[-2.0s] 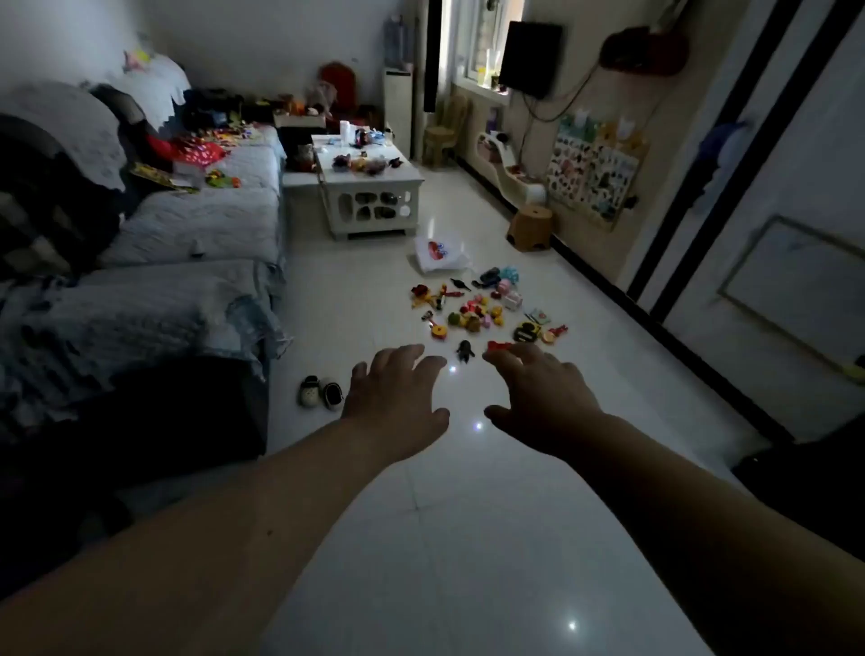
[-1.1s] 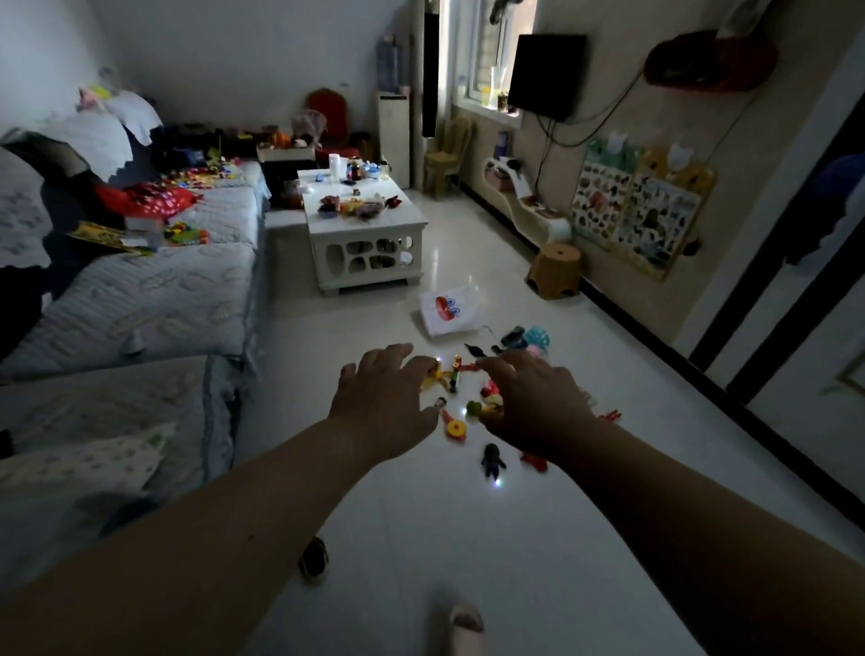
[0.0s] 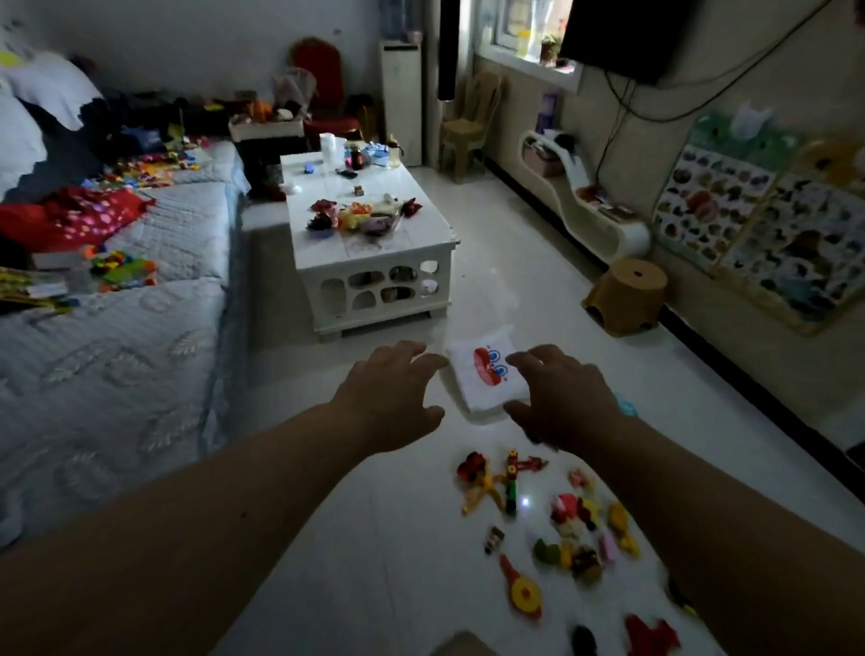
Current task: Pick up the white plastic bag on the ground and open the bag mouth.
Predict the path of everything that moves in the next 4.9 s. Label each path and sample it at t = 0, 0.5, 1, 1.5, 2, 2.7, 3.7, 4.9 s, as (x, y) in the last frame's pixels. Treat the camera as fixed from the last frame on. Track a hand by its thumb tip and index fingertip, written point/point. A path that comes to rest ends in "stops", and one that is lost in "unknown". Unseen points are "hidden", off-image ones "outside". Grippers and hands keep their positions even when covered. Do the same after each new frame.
white plastic bag with cartoon face: (488, 371) (488, 371) (488, 371) (488, 371) (488, 371) (488, 371) (534, 339) (538, 359)
left hand: (444, 407)/(444, 348) (469, 268)/(475, 241) (530, 233)/(546, 217) (532, 234)/(556, 228) (526, 322)/(545, 319) (512, 360)/(527, 355) (545, 336)/(541, 347) (532, 354)/(543, 355)
right hand: (501, 402)/(505, 348) (494, 274)/(504, 251) (551, 241)/(568, 227) (543, 250)/(570, 247) (523, 338)/(544, 337) (514, 389)/(526, 393) (568, 367)/(561, 363) (581, 376)/(606, 402)

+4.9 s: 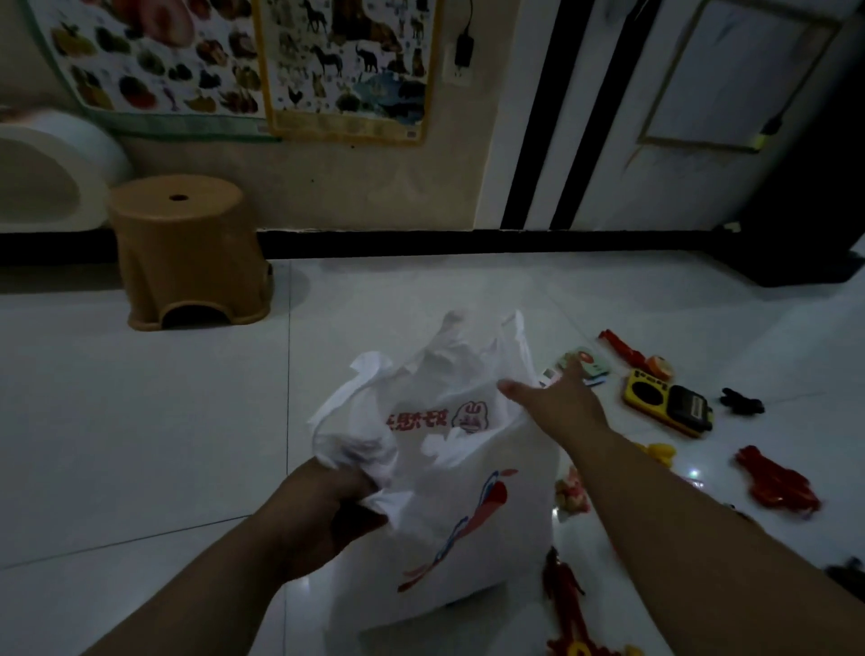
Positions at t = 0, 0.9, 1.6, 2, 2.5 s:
white plastic bag with cartoon face: (439, 473) (403, 443) (324, 384) (219, 356) (303, 431)
left hand: (382, 491)/(394, 452) (243, 425)/(239, 442) (257, 454)/(272, 467) (123, 388)/(64, 353) (271, 441)/(241, 392)
right hand: (499, 377)/(570, 358) (479, 309)/(466, 276) (396, 272)/(383, 241) (386, 253)/(384, 253) (419, 370)/(431, 379)

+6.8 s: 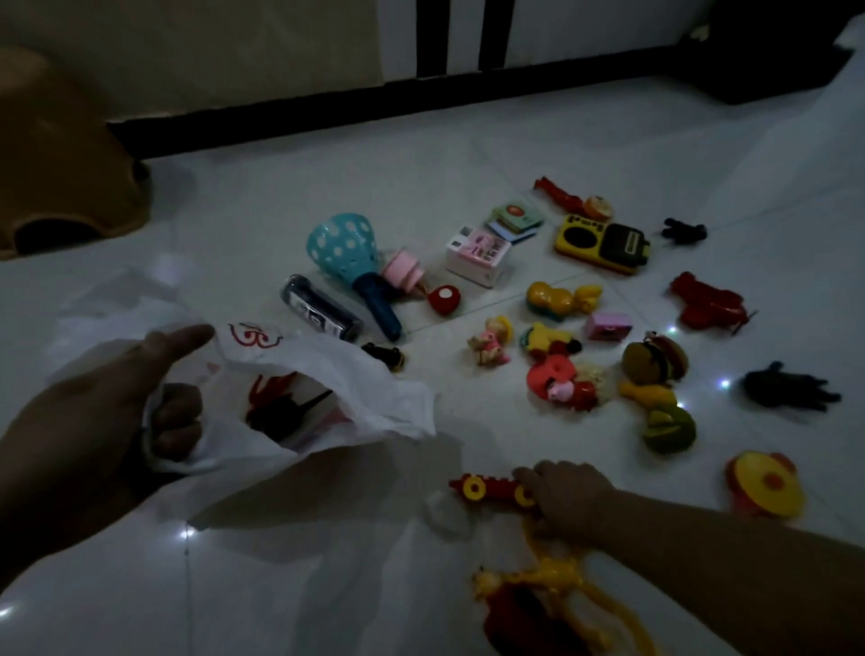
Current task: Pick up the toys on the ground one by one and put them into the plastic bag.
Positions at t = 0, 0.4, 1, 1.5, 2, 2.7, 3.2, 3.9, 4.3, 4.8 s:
white plastic bag with cartoon face: hidden hidden (254, 389) (197, 362) (232, 391) (176, 328) (235, 328) (286, 355) (282, 356) (272, 354)
red and green toy train: hidden hidden (264, 162) (277, 403) stops
yellow long-legged giraffe toy: (554, 578) (554, 578) (554, 578) (554, 578) (554, 578) (554, 578) (554, 578) (554, 578) (531, 573) (502, 458)

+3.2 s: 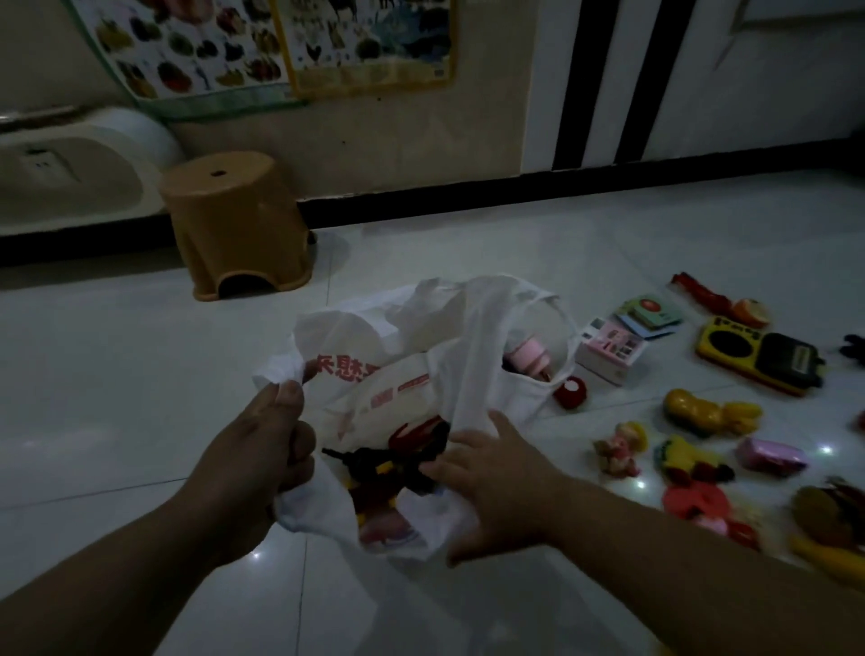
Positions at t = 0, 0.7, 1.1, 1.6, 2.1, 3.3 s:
white plastic bag with cartoon face: (406, 413) (465, 461) (456, 458) (451, 456) (421, 456) (421, 449)
yellow long-legged giraffe toy: outside outside outside (715, 653) (465, 418) (409, 461)
left hand: (294, 376)/(327, 374) (416, 461)/(395, 494) (385, 432)/(407, 452) (377, 428)/(398, 435) (326, 407)/(356, 398) (364, 413)/(375, 388)
right hand: (452, 539)/(433, 472) outside/(647, 593) outside (663, 594)/(655, 568) (478, 390)/(492, 377) outside

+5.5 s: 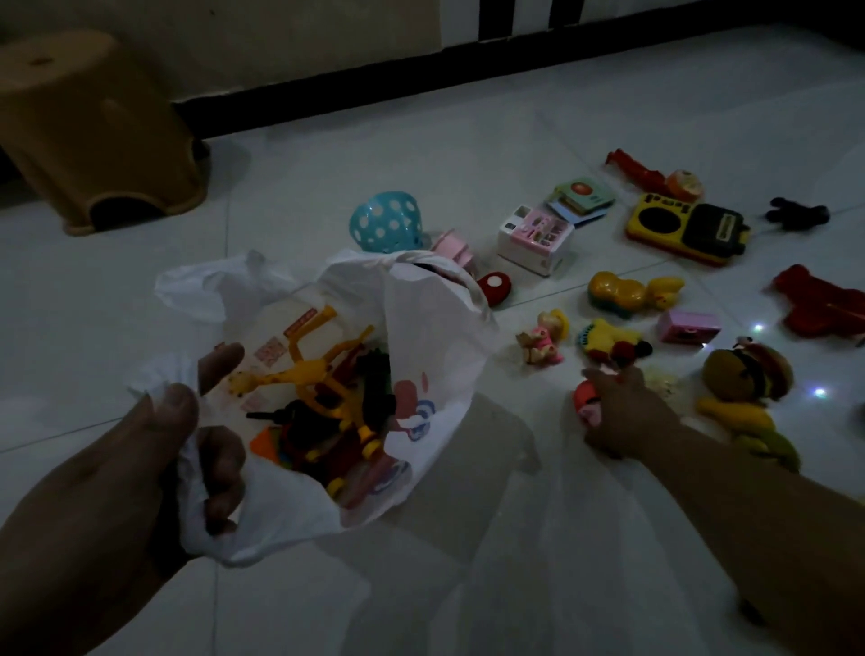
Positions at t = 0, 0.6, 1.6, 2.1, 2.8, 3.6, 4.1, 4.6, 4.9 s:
white plastic bag with cartoon face: hidden (311, 388) (281, 392) (372, 323) (492, 329) (529, 324) (523, 327) (540, 328) (542, 321)
pink pig toy with red hat: (589, 403) (539, 308) (529, 356) stops
small brown and white figurine: (781, 630) (781, 630) hidden hidden hidden (764, 610) (845, 589) outside hidden
red toy pan with yellow lid: outside outside outside outside outside outside outside outside (793, 316)
right hand: (586, 429)/(587, 366) (496, 351)/(516, 289) (342, 319)/(345, 196) (526, 244)/(536, 119) (575, 341)/(555, 271) outside/(754, 563) (839, 564)/outside (849, 554)/outside (808, 453)/(854, 426)

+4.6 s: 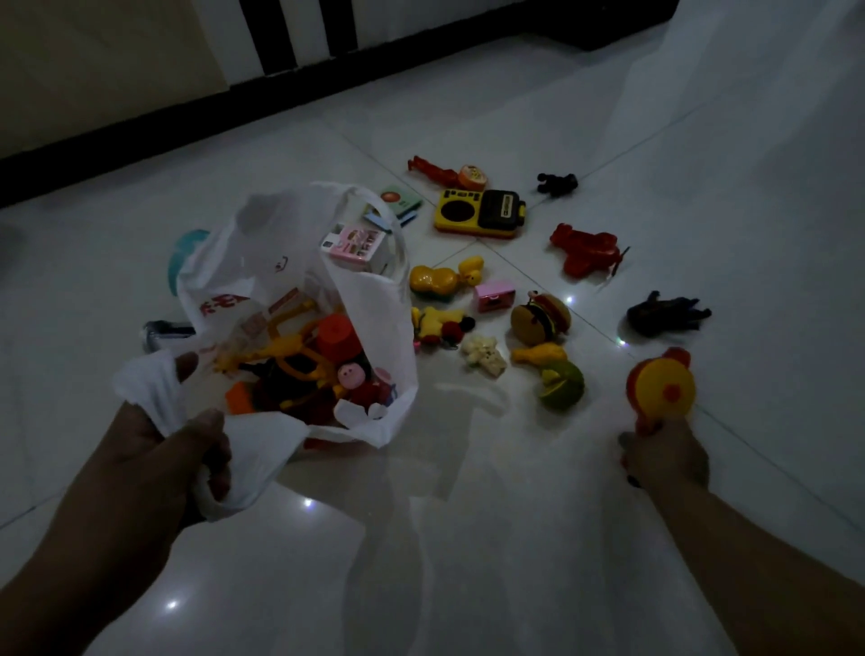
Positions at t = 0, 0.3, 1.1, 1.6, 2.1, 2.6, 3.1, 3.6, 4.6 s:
white plastic bag with cartoon face: (291, 338) (280, 333) (242, 348) (289, 341) (291, 343) (288, 345) (261, 345) (264, 341) (281, 351)
red toy pan with yellow lid: (662, 390) (481, 272) (301, 380) (310, 378) stops
green toy durian: (561, 385) (561, 385) (561, 385) (557, 391) (553, 396) (544, 424) (348, 411) (295, 397) (205, 373)
yellow toy drumstick: (539, 356) (539, 356) (539, 356) (539, 356) (528, 349) (513, 389) (297, 360) (239, 371) (239, 371)
toy hamburger: (541, 321) (541, 321) (541, 321) (541, 321) (541, 321) (541, 321) (541, 321) (541, 321) (535, 364)
left hand: (212, 426)/(229, 403) (201, 405)/(186, 398) (168, 422)/(139, 407) (219, 404)/(206, 365) (200, 411)/(181, 340) (201, 407)/(174, 336) (203, 412)/(177, 373) (204, 392)/(186, 350) (198, 405)/(186, 337)
right hand: (617, 432)/(638, 430) (506, 372)/(514, 343) (282, 375)/(284, 342) (528, 416)/(523, 348) (538, 381)/(547, 331) (499, 384)/(523, 380) (298, 372)/(285, 340) (309, 332)/(293, 325) (514, 378)/(516, 342)

